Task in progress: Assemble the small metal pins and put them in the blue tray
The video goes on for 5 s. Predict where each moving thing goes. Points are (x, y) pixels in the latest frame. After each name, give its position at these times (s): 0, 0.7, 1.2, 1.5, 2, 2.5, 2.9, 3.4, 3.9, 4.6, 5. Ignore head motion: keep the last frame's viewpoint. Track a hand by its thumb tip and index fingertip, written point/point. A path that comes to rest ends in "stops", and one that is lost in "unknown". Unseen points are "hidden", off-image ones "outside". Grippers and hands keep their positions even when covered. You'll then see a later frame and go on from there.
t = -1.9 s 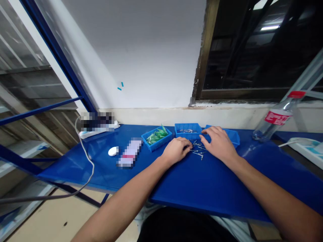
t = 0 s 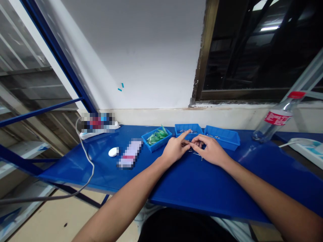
small silver metal pin: (191, 143) (191, 138) (196, 130) (194, 135) hidden hidden hidden hidden hidden hidden hidden
small silver metal pin: hidden hidden hidden hidden (189, 144) (189, 141) (192, 142) (194, 140) (191, 142) stops
left hand: (190, 147)/(191, 130) (190, 139)/(189, 129) (194, 153)/(195, 148) (189, 150)/(194, 149) (187, 148)/(192, 145) (188, 142)/(190, 137) (189, 144)/(190, 140) (194, 142)/(195, 141) (191, 145)/(191, 134) (190, 140)/(191, 133) (189, 139)/(191, 132)
right hand: (192, 144)/(192, 146) (193, 140)/(191, 143) (195, 133)/(195, 139) (194, 137)/(196, 143) (194, 140)/(195, 144) (193, 145)/(193, 145) (195, 146)/(194, 144) (195, 143)/(193, 142) (193, 142)/(193, 142) (194, 141)/(193, 145) (191, 145)/(190, 147)

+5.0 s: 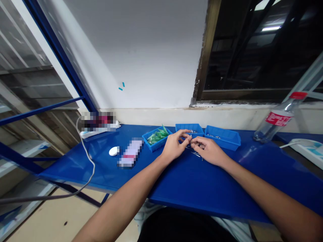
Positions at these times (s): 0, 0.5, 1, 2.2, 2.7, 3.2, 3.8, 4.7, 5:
small silver metal pin: (191, 140) (197, 130) (195, 133) hidden hidden hidden hidden hidden hidden
left hand: (189, 139)/(192, 132) (193, 144)/(195, 141) (190, 151)/(194, 150) (189, 144)/(190, 137) (193, 141)/(192, 136) (194, 143)/(192, 139) (191, 145)/(190, 136) (192, 138)/(191, 134) (195, 141)/(193, 134)
right hand: (192, 145)/(190, 147) (196, 134)/(194, 137) (195, 134)/(196, 140) (194, 145)/(193, 144) (196, 143)/(194, 142) (194, 143)/(193, 144) (193, 142)/(192, 140) (197, 145)/(194, 139) (197, 142)/(195, 139)

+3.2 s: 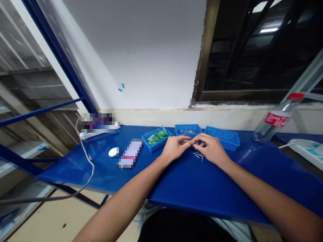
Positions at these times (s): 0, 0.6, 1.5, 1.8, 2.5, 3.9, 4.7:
small silver metal pin: (192, 141) (190, 141) (193, 138) (194, 140) (190, 143) (199, 129) hidden
left hand: (194, 143)/(192, 140) (190, 146)/(190, 136) (192, 139)/(190, 134) (194, 141)/(192, 134) (190, 148)/(193, 134) (187, 150)/(194, 149) (185, 147)/(191, 148)
right hand: (194, 144)/(192, 145) (193, 142)/(191, 140) (196, 145)/(193, 140) (196, 143)/(195, 140) (192, 145)/(192, 147) (199, 133)/(196, 136) (194, 146)/(190, 146)

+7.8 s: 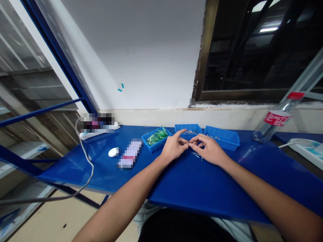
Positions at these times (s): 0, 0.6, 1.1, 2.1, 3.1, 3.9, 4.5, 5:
left hand: (189, 146)/(188, 130) (190, 147)/(193, 131) (190, 139)/(188, 128) (186, 148)/(191, 149) (185, 148)/(191, 148) (189, 143)/(193, 138) (189, 142)/(187, 140) (190, 145)/(189, 143)
right hand: (191, 144)/(190, 144) (192, 143)/(193, 146) (191, 143)/(190, 145) (193, 144)/(190, 144) (197, 146)/(191, 146) (196, 141)/(193, 139) (192, 143)/(191, 141) (192, 143)/(190, 142)

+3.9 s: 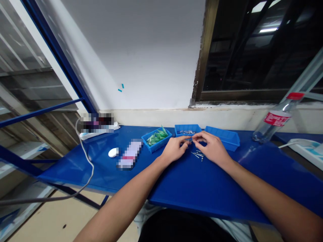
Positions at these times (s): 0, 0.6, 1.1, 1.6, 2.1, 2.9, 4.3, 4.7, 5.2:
small silver metal pin: (191, 139) (189, 140) (189, 142) (190, 140) (188, 139) (190, 142) (190, 141) (191, 141) (207, 125)
left hand: (189, 143)/(193, 138) (189, 142)/(187, 140) (190, 146)/(189, 143) (190, 141)/(193, 140) (189, 139)/(186, 137) (191, 144)/(187, 137) (189, 143)/(188, 133) (190, 142)/(188, 132) (191, 152)/(193, 147)
right hand: (196, 141)/(193, 139) (192, 143)/(191, 141) (192, 143)/(190, 143) (193, 143)/(191, 142) (193, 143)/(190, 141) (193, 145)/(192, 143) (193, 142)/(191, 144) (192, 142)/(191, 143) (206, 127)/(206, 131)

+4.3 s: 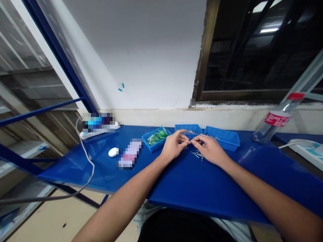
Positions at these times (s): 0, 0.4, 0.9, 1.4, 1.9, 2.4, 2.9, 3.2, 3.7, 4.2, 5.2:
blue plastic tray of small metal fittings: (223, 138) (223, 138) (223, 138) (223, 138) (223, 138) (223, 138) (223, 138) (223, 138) (219, 138) (215, 133) (220, 141)
small silver metal pin: (190, 141) (191, 141) (208, 125) hidden hidden hidden hidden hidden hidden hidden hidden
left hand: (190, 143)/(189, 133) (190, 142)/(188, 132) (191, 152)/(193, 147) (185, 148)/(191, 148) (184, 148)/(187, 148) (183, 148)/(188, 145) (183, 147)/(187, 144) (187, 146)/(189, 144) (186, 145)/(188, 144) (190, 146)/(190, 133) (187, 144)/(188, 143)
right hand: (193, 142)/(191, 144) (192, 142)/(191, 143) (206, 127)/(206, 131) (196, 138)/(196, 140) (195, 147)/(187, 147) (194, 145)/(187, 145) (194, 144)/(190, 144) (202, 134)/(197, 132) (219, 143)/(222, 125) (218, 143)/(218, 117) (216, 135)/(215, 137)

